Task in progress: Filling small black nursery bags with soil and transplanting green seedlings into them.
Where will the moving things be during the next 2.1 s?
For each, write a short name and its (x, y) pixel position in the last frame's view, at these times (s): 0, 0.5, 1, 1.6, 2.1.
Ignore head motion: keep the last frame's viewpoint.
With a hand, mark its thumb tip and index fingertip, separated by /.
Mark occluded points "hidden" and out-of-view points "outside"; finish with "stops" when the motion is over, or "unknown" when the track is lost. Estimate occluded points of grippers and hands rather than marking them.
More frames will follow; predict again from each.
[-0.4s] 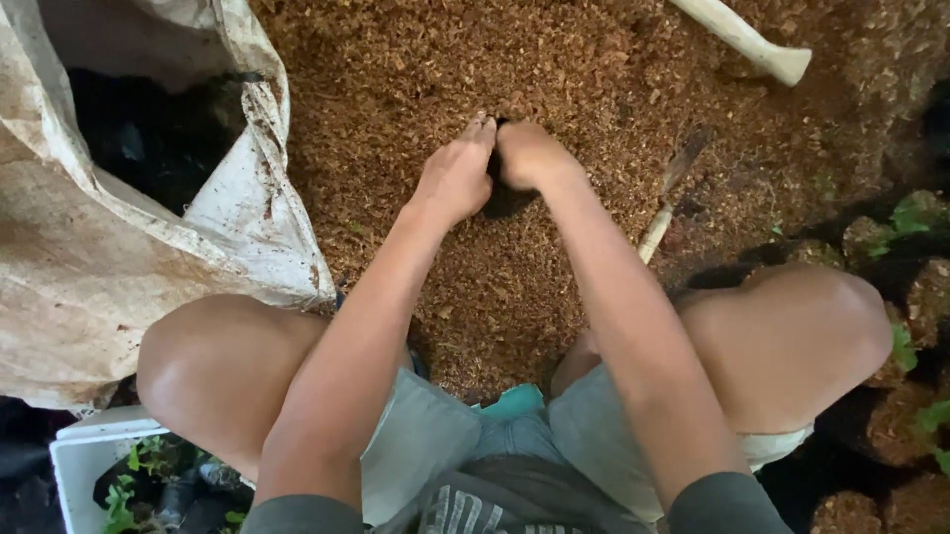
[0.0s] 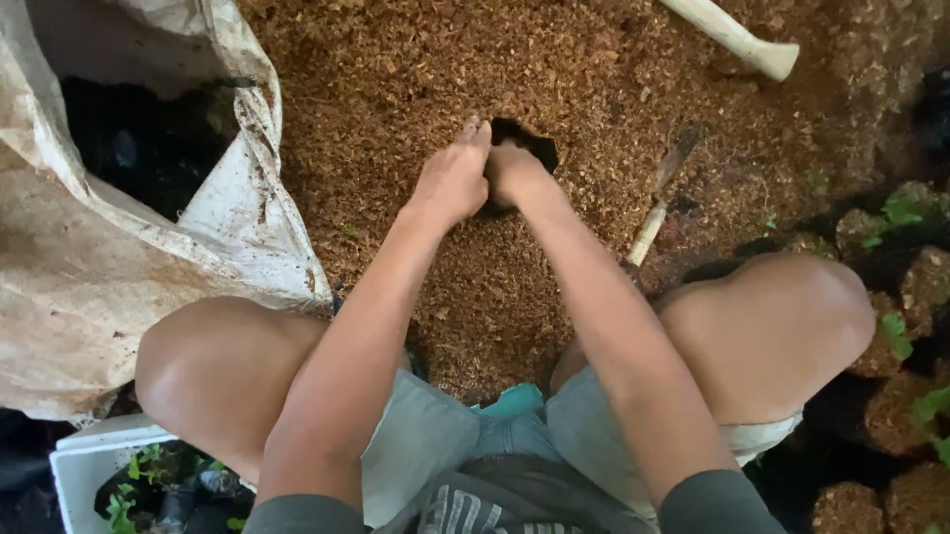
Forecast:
left hand: (475, 179)/(486, 131) (478, 179)/(488, 129) (465, 180)/(447, 117) (458, 146)/(434, 93) (464, 177)/(450, 159)
right hand: (499, 195)/(492, 177) (499, 188)/(495, 168) (549, 145)/(562, 153) (555, 145)/(560, 166) (566, 196)/(560, 186)

